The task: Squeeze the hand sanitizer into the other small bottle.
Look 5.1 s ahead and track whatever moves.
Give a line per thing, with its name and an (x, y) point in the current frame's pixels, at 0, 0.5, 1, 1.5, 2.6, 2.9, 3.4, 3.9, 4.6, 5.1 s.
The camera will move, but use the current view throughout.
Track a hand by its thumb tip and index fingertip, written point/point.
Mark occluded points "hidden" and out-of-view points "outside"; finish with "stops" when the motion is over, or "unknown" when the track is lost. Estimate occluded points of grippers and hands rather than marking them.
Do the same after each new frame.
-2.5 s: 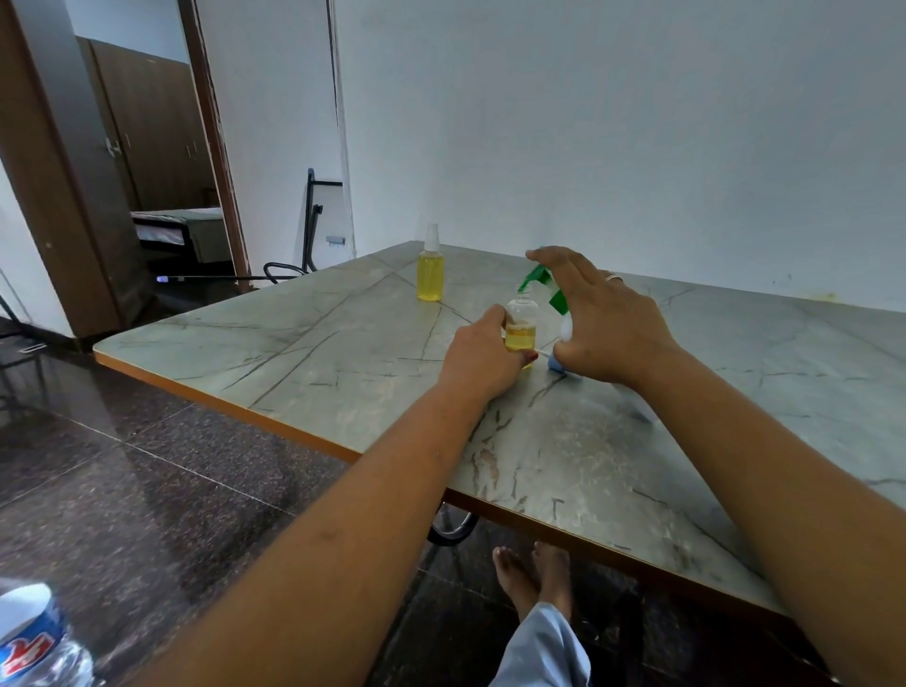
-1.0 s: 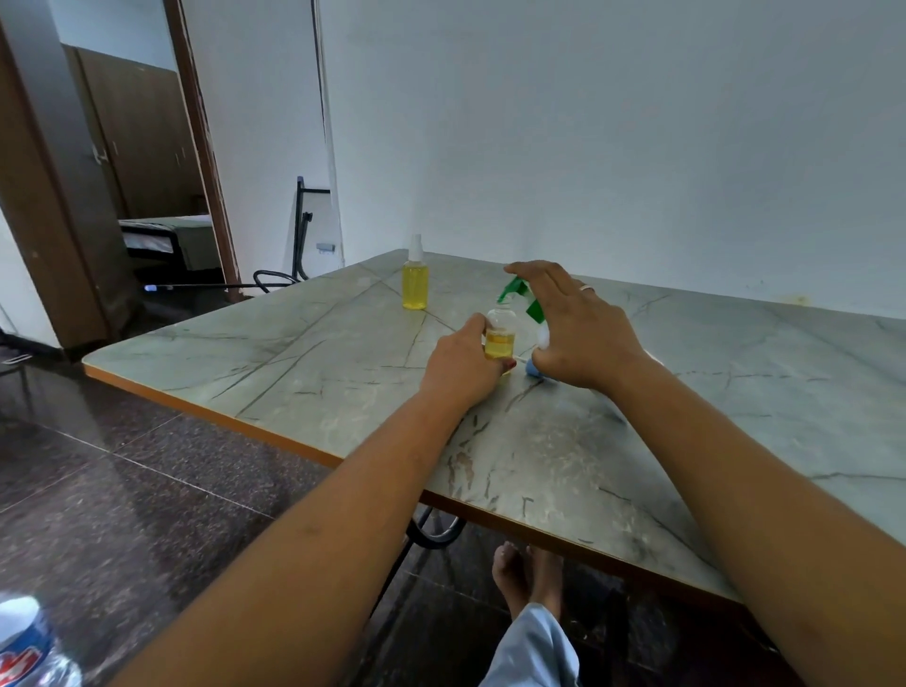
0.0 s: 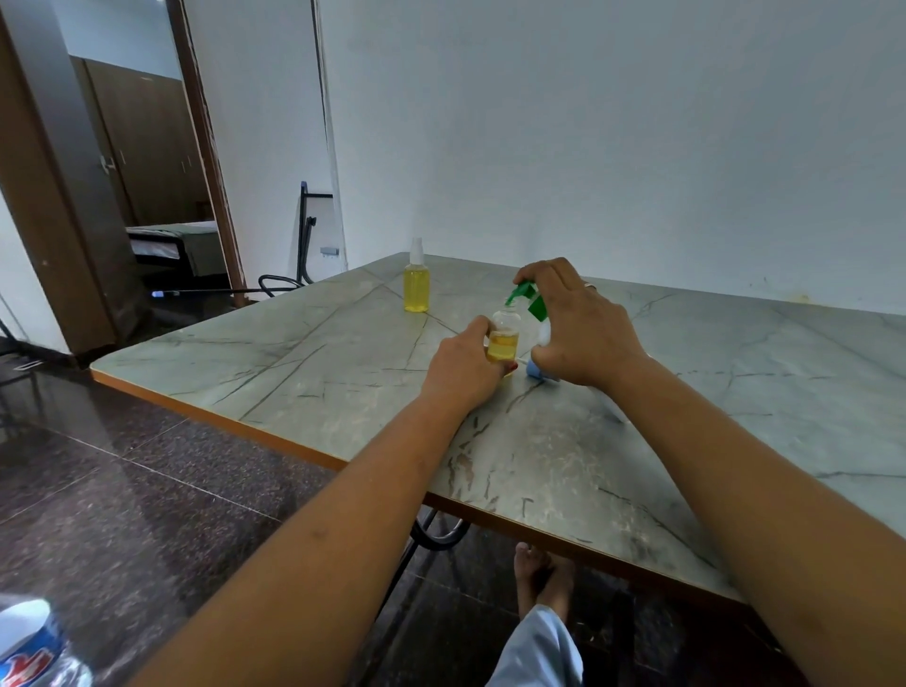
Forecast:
right hand: (535, 355)/(519, 285) (538, 356)/(513, 275) (527, 350)/(514, 283) (532, 355)/(502, 264) (530, 353)/(512, 282) (533, 355)/(510, 271) (531, 351)/(514, 280) (533, 357)/(514, 274) (533, 355)/(514, 277) (539, 352)/(517, 266)

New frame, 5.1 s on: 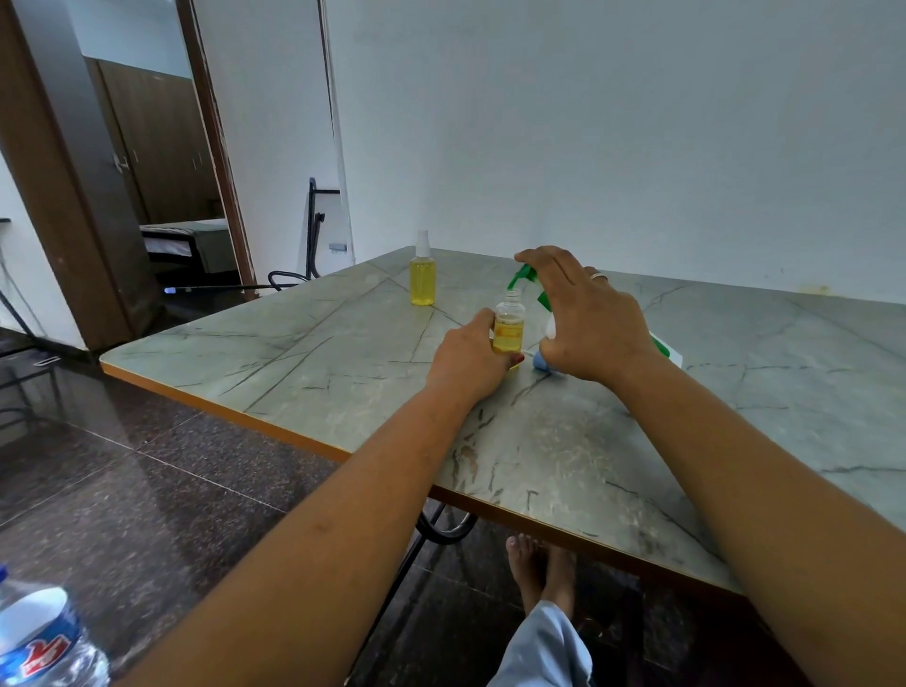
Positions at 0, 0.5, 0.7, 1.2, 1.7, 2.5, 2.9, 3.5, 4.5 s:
right hand: (546, 344)/(523, 256) (542, 347)/(524, 272) (536, 340)/(525, 276) (542, 342)/(527, 276) (543, 349)/(524, 271) (535, 340)/(524, 276) (543, 342)/(524, 274) (541, 344)/(524, 276) (544, 343)/(520, 268)

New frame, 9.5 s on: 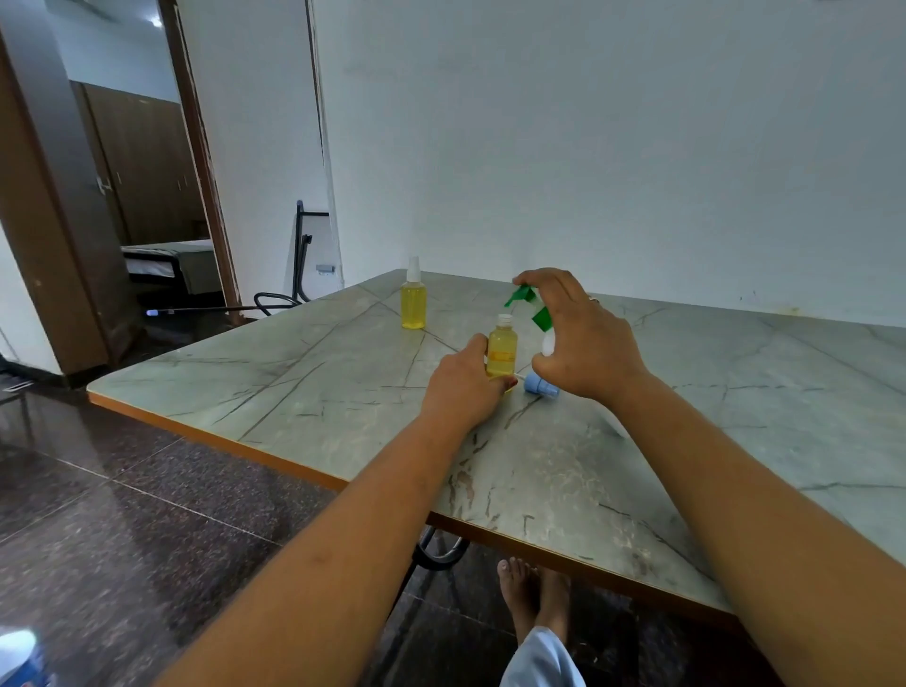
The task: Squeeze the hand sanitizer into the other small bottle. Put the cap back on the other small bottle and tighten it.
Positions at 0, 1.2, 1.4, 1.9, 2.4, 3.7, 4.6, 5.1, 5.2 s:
white sanitizer bottle with green pump: (579, 363) (605, 339) stops
blue spray cap with tube: (538, 385) (538, 385) (538, 385) (540, 385) (562, 259) (497, 291) (496, 303) stops
right hand: (538, 358)/(517, 284) (583, 308)/(641, 250) (589, 280)/(646, 227) (525, 379)/(528, 362) (544, 269)/(548, 228) (494, 296)/(483, 277) (489, 319)/(493, 257) (481, 319)/(481, 273) (484, 322)/(485, 280)

